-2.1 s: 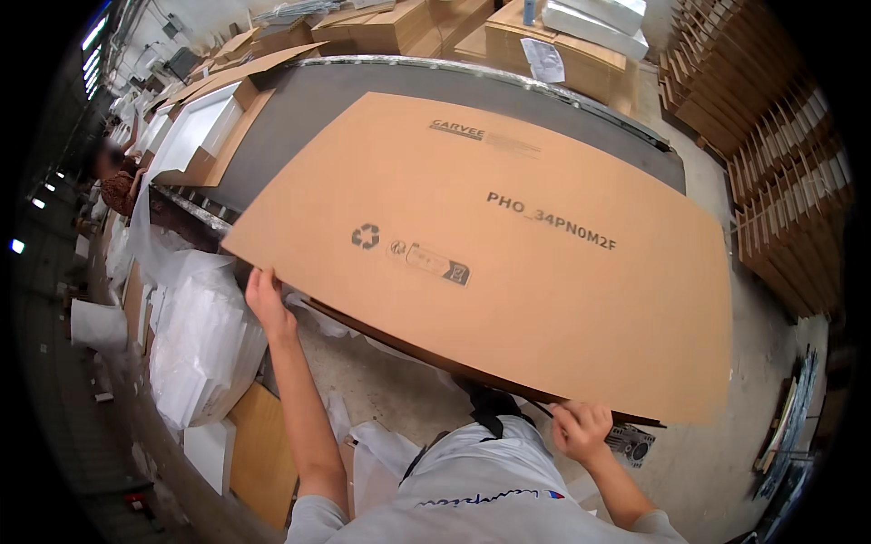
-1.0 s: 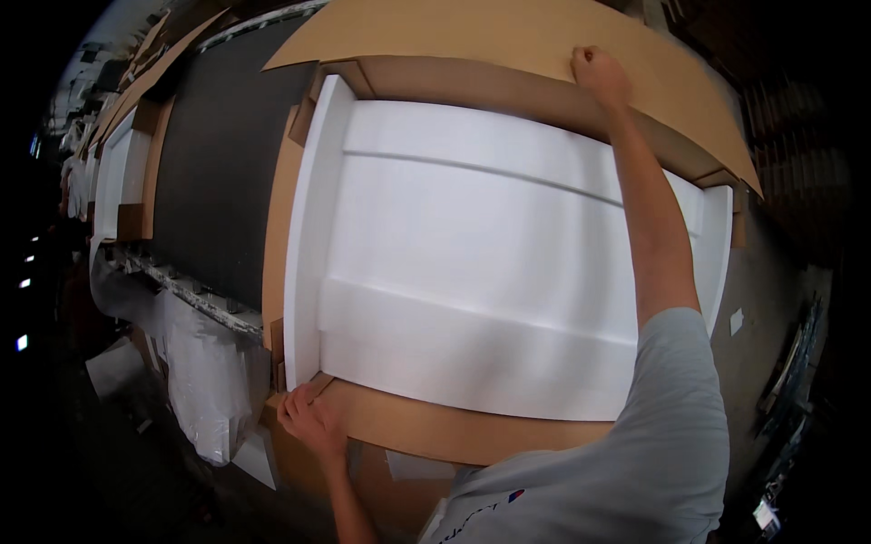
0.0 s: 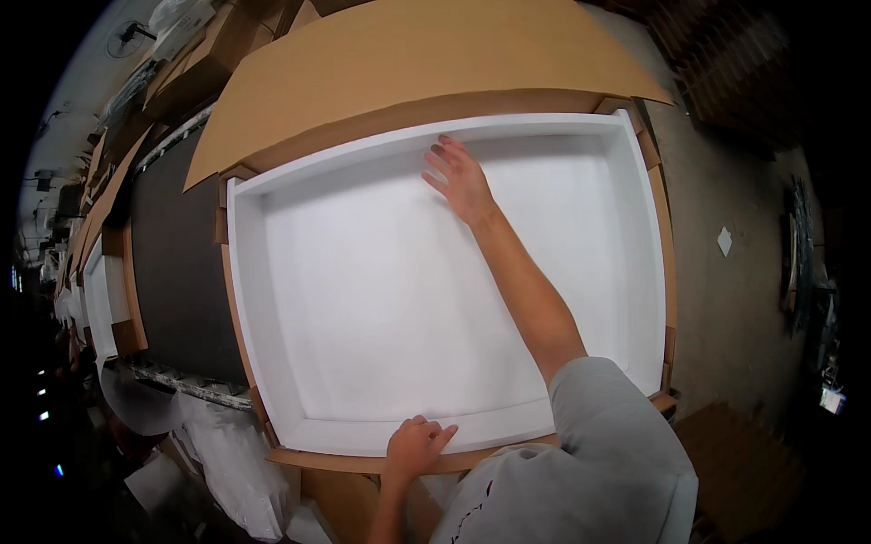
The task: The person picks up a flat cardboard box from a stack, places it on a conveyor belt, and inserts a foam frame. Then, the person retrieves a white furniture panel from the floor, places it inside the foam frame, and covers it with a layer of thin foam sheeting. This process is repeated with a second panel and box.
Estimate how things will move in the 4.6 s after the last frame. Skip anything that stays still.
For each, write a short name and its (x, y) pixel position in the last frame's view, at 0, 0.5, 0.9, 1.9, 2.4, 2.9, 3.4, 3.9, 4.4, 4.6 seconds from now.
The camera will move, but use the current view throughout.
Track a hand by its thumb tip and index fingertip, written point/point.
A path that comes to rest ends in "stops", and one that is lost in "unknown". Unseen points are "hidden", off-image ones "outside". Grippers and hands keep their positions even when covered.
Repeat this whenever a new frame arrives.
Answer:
long white foam strip: (433, 135) (413, 124) (144, 354) stops
long white foam strip: (435, 432) (427, 430) (278, 471) stops
white furniture panel: hidden hidden outside outside (532, 535) (521, 536) (509, 536) outside outside outside
left hand: (454, 432)/(440, 433) (453, 419)/(442, 414) (394, 476)/(387, 471) (561, 527)/(566, 521) (516, 525)/(529, 531) (528, 511)/(531, 512) (561, 520)/(562, 508) (535, 538)/(526, 531) (524, 530)/(514, 527) (508, 538)/(494, 535)
right hand: (449, 151)/(442, 144) (451, 125)/(449, 138) (399, 369)/(398, 345) (512, 449)/(511, 445) (497, 521)/(496, 518) (496, 513)/(500, 509) (475, 526)/(476, 524) outside outside outside

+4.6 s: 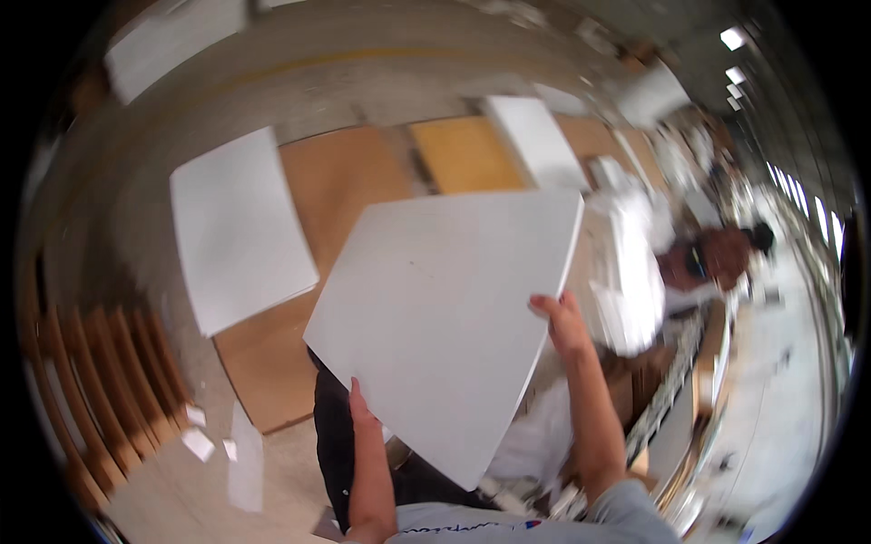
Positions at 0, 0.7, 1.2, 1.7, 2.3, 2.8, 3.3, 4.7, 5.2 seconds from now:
white furniture panel: (442, 313) (720, 504) outside outside (614, 543) outside (613, 541) (638, 515) (638, 515)
thin translucent foam sheet: (405, 344) (405, 344) (405, 344) (405, 344) (405, 344) (405, 344) (405, 344) (405, 344) (413, 375)
left hand: (360, 378)/(378, 367) (729, 421)/(725, 418) (650, 542)/outside outside (619, 540)/(609, 530) (629, 543)/(619, 529) (612, 538)/(621, 531) (570, 470)/(567, 466) (415, 400)/(406, 407)

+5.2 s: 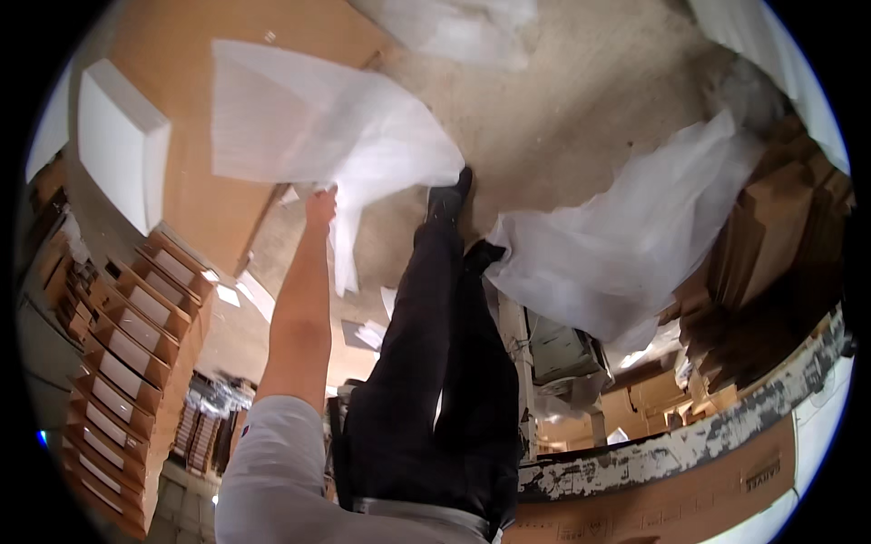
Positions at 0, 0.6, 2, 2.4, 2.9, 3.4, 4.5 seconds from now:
thin translucent foam sheet: (333, 136) (229, 206) hidden hidden hidden hidden (652, 535)
left hand: (333, 183)/(331, 193) (403, 210)/(371, 171) unknown
right hand: (654, 537)/(652, 528) (661, 527)/(664, 521) outside outside unknown

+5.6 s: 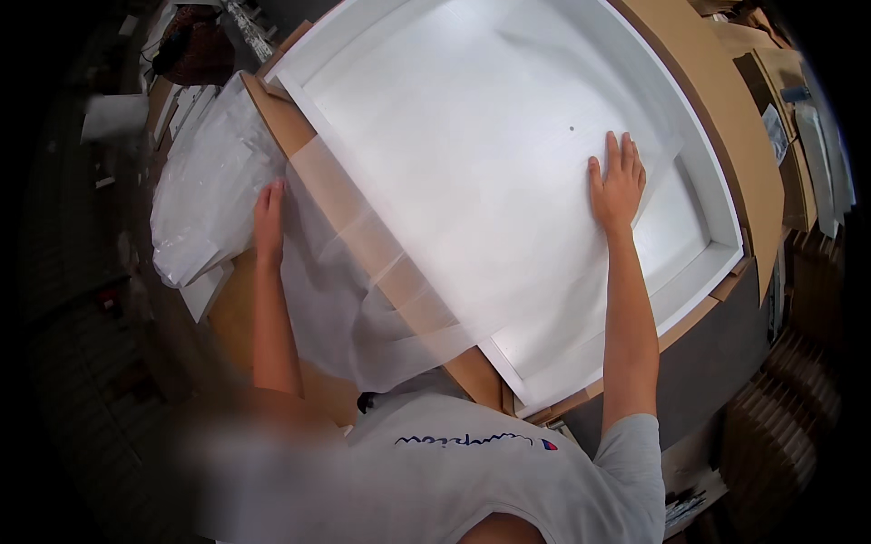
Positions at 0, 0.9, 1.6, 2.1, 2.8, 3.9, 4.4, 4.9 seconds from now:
thin translucent foam sheet: (435, 245) (443, 220) (443, 230) (465, 221) (432, 266) (465, 270) (411, 219) (395, 200)
left hand: (291, 169)/(286, 166) (433, 376)/(419, 358) (441, 390)/(436, 374) (391, 366)/(368, 351) (368, 348)/(346, 333) (338, 331)/(325, 302) (277, 292)/(285, 289) (223, 233)/(226, 227)
right hand: (600, 165)/(618, 140) (609, 148)/(628, 124) unknown

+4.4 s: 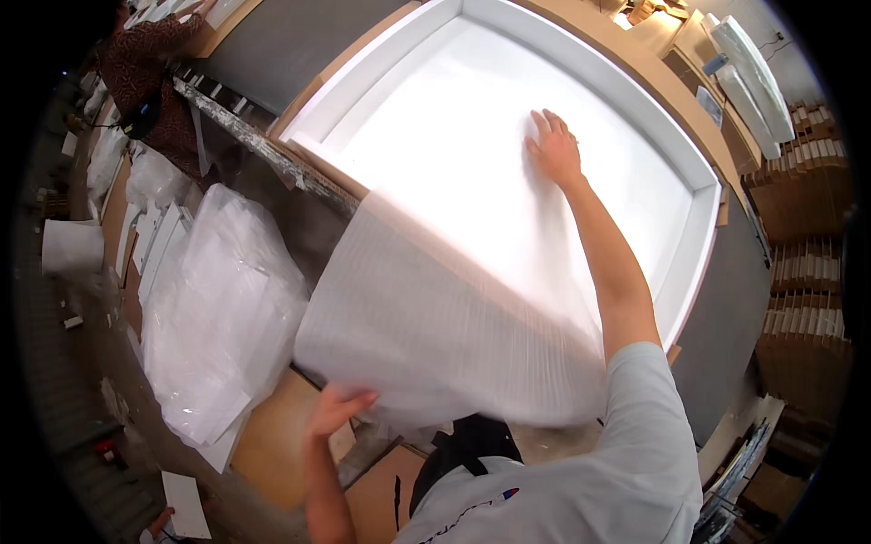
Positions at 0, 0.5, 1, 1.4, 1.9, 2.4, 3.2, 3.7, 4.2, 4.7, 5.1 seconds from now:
thin translucent foam sheet: (456, 279) (440, 273) (465, 246) (439, 258) (449, 283) (327, 445) (271, 477) stops
white furniture panel: (220, 446) (220, 446) (220, 446) (220, 446) (220, 446) (220, 446) (220, 446) (220, 446) (212, 430) (226, 431) (210, 454)
left hand: (363, 398)/(369, 393) (270, 351)/(267, 343) (276, 259)/(267, 238) (295, 207)/(294, 218) (457, 371)/(426, 334) (375, 410)/(357, 387) (381, 516)/(381, 512) (298, 511)/(298, 509) (253, 470)/(252, 467) (250, 478)/(249, 476) (246, 482)/(247, 483)
right hand: (532, 137)/(537, 114) (586, 66)/(591, 68) (593, 116)/(598, 103) (590, 123)/(597, 107) (590, 111)/(597, 95) (441, 257)/(412, 209) (324, 384)/(318, 376) (297, 493)/(297, 488) (237, 425)/(223, 415) (266, 427)/(252, 427) (256, 458)/(239, 454)

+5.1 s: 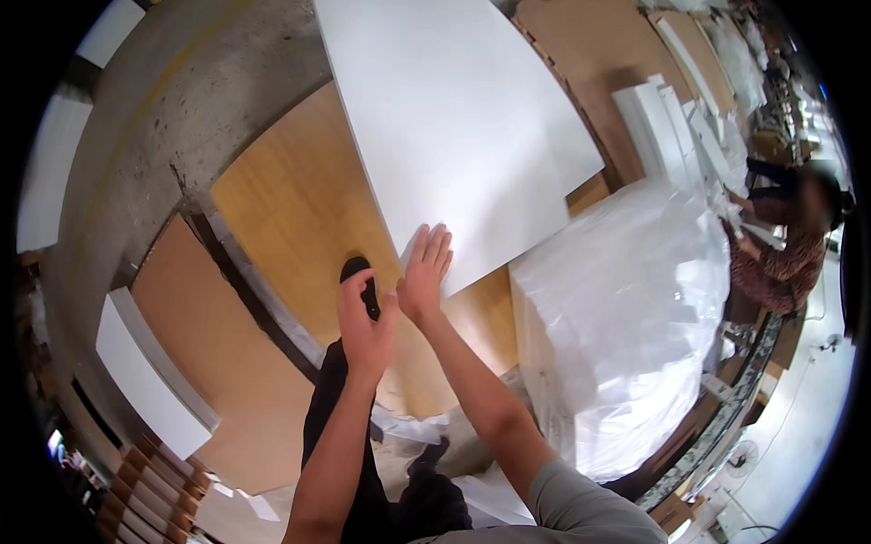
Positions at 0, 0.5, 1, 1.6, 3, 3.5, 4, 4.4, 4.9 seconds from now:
white furniture panel: (456, 129) (480, 191) (458, 180) (498, 183) outside outside outside outside (670, 543)
left hand: (386, 293)/(372, 275) (484, 292)/(471, 247) (519, 320)/(505, 252) (534, 341)/(522, 272) outside unknown
right hand: (415, 276)/(431, 228) (526, 346)/(530, 269) (527, 370)/(524, 290) (590, 136)/(588, 125) unknown

